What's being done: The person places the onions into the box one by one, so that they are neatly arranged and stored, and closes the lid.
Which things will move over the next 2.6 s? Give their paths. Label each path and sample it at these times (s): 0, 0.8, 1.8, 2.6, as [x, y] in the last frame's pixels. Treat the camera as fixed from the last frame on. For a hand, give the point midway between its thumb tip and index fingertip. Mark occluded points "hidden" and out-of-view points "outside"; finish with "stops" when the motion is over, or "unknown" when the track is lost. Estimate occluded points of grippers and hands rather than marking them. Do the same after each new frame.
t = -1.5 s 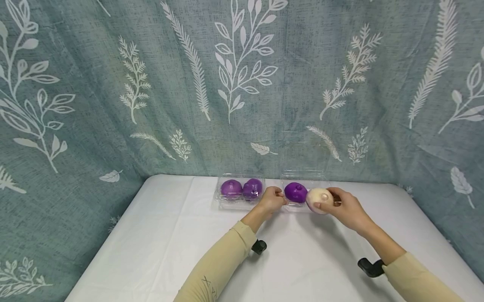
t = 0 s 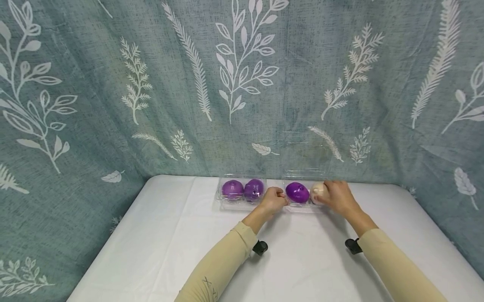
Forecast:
right hand: [322, 188] [334, 159] [336, 155] [343, 174]

